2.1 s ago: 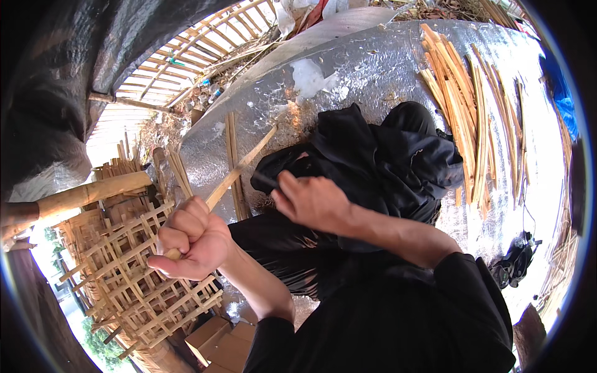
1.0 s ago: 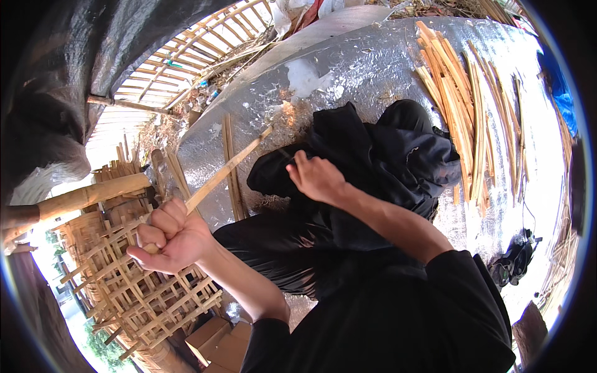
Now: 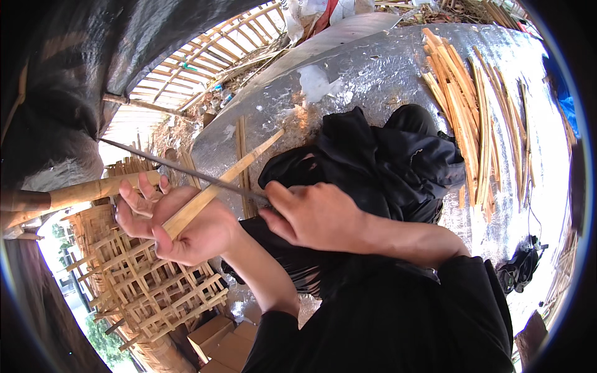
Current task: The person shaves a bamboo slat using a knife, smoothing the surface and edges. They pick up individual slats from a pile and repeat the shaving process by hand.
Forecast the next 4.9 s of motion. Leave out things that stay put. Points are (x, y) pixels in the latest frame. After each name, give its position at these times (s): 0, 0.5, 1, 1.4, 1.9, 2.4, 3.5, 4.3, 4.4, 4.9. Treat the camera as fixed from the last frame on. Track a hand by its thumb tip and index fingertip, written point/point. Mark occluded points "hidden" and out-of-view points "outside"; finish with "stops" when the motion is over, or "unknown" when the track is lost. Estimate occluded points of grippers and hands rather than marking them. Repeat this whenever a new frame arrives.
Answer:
long machete-like knife: (219, 183) (245, 168) (238, 165) (249, 162) (280, 141) (276, 135) (247, 162) (263, 147) (258, 148) (294, 130)
thin bamboo slat: (229, 176) (234, 168) (240, 166) (240, 163) (239, 163) (226, 170) (236, 172) (231, 167) (230, 166) (194, 177)
left hand: (144, 232)/(114, 204) (157, 226)/(189, 204) (158, 214)/(195, 205) (159, 211)/(201, 202) (154, 208)/(193, 198) (136, 217)/(170, 209) (172, 229)/(187, 228) (156, 226)/(170, 226) (156, 226)/(170, 227) (134, 251)/(144, 250)
right hand: (272, 211)/(289, 197) (291, 205)/(309, 188) (295, 200)/(311, 186) (294, 194)/(309, 183) (307, 172)/(320, 162) (303, 161)/(315, 157) (282, 187)/(293, 177) (294, 167)/(305, 162) (287, 168)/(299, 162) (312, 149)/(321, 146)

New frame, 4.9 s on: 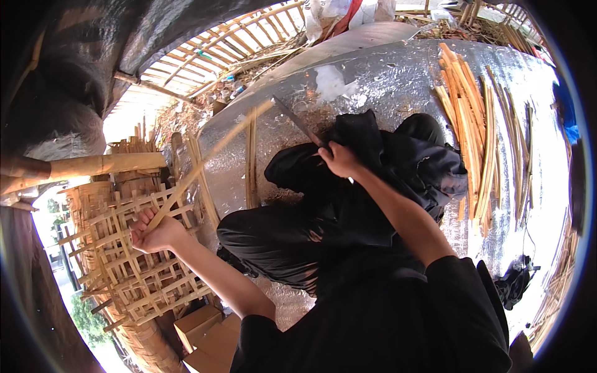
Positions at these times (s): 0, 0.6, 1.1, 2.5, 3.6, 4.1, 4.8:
long machete-like knife: (303, 128) (299, 128) (313, 136) (313, 136) (313, 136) (313, 136) (305, 128)
thin bamboo slat: (205, 160) (272, 144) stops
thin bamboo slat: hidden hidden hidden (456, 118) (363, 150) (343, 169) (260, 176)
left hand: (132, 231)/(143, 231) (231, 241)/(240, 238) (210, 235)/(212, 234) (302, 192)/(302, 191) (343, 227)/(342, 212) (330, 227)/(321, 218) (196, 232)/(202, 228)
right hand: (319, 148)/(328, 146) (314, 162)/(319, 144) (464, 151)/(479, 141) (460, 108)/(448, 102) (366, 129)/(368, 123) (351, 137)/(354, 135) (335, 177)/(338, 164)

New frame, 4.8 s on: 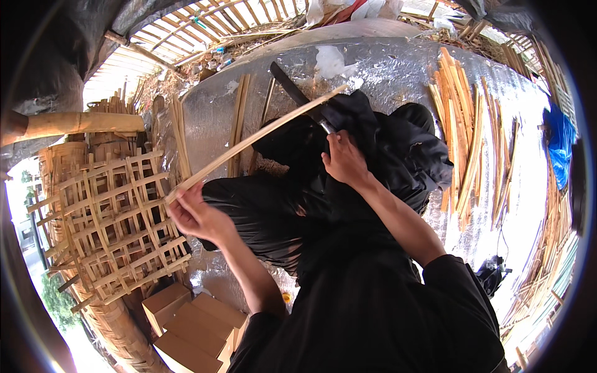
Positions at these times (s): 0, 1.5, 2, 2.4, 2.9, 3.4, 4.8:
long machete-like knife: (302, 100) (250, 110) (226, 110) (245, 112) (270, 110) (274, 111) (278, 114)
thin bamboo slat: (257, 136) (261, 94) (260, 96) (259, 93) (246, 104) (239, 106) (232, 111)
left hand: (178, 191)/(184, 188) (176, 130)/(203, 135) (164, 117)/(201, 138) (159, 112)/(192, 131) (138, 136)/(170, 148) (133, 144)/(163, 155) (123, 139)/(157, 152)
right hand: (327, 152)/(333, 139) (290, 146)/(302, 128) (279, 148)/(291, 126) (284, 149)/(296, 131) (301, 140)/(309, 124) (302, 139)/(310, 125) (304, 156)/(313, 138)

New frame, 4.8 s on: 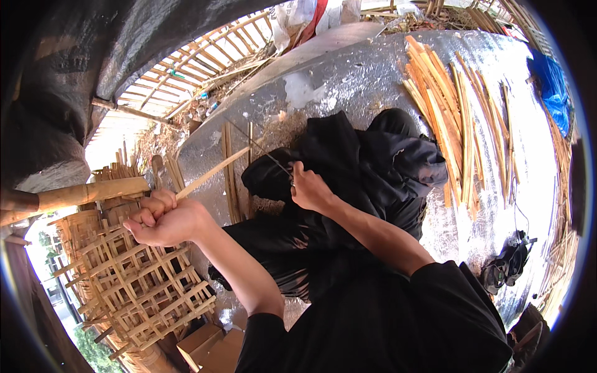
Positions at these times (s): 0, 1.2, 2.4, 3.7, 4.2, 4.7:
long machete-like knife: (264, 152) (253, 164) (265, 137) (259, 154) (263, 140) (270, 141)
thin bamboo slat: (205, 176) (207, 158) (208, 151) (229, 167) (231, 170) (225, 170)
left hand: (122, 220)/(153, 225) (112, 209)/(145, 195) (115, 191)/(147, 184) (162, 235)/(185, 231) (171, 232)/(189, 231) (169, 225)/(184, 227)
right hand: (296, 188)/(301, 169) (266, 180)/(279, 179) (287, 162)/(297, 158) (281, 167)/(295, 166) (287, 164)/(302, 158) (291, 153)/(307, 153)

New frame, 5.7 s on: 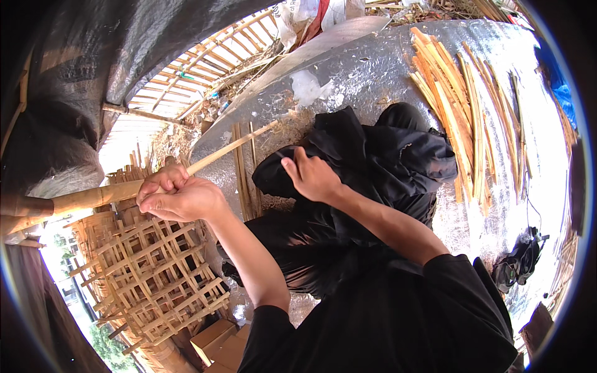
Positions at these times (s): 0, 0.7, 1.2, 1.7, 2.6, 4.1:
long machete-like knife: (269, 149) (301, 132) (303, 84) (261, 159) (239, 172) (278, 141)
thin bamboo slat: (215, 156) (225, 146) (312, 79) (184, 187) (242, 182) (240, 186)
left hand: (137, 211)/(157, 184) (139, 247)/(151, 228) (213, 215)/(205, 206) (92, 244)/(132, 214) (191, 268)/(220, 229) (173, 270)/(199, 241)
right hand: (287, 162)/(300, 162) (294, 150)/(301, 163) (293, 129)/(300, 134) (248, 177)/(260, 149) (274, 188)/(288, 181) (298, 159)/(311, 162)

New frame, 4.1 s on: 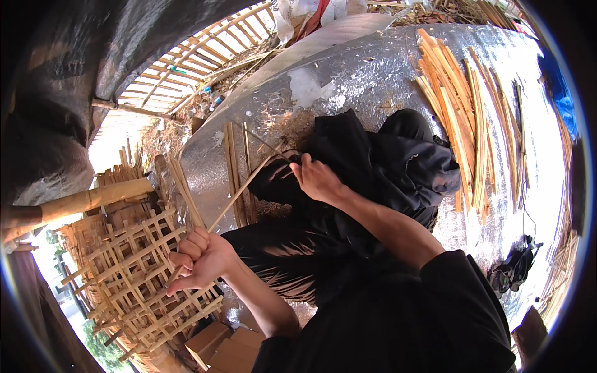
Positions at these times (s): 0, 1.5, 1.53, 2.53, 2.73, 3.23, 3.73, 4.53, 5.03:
long machete-like knife: (271, 147) (279, 144) (278, 144) (254, 167) (264, 161) (263, 159) (276, 162) (236, 175) (274, 156)
thin bamboo slat: (231, 202) (201, 190) (198, 192) (199, 188) (201, 183) (196, 185) (195, 181) (203, 187) (211, 189)
left hand: (167, 293)/(191, 262) (139, 274)/(163, 241) (139, 274)/(162, 240) (130, 255)/(152, 230) (127, 250)/(149, 228) (126, 250)/(147, 228) (121, 242)/(141, 222) (139, 246)/(168, 222) (148, 260)/(175, 232)
right hand: (292, 167)/(305, 169) (296, 161)/(307, 165) (294, 161)/(305, 166) (271, 182)/(287, 178) (276, 178)/(291, 175) (282, 174)/(296, 172) (291, 181)/(306, 181) (272, 191)/(287, 188) (285, 173)/(298, 172)

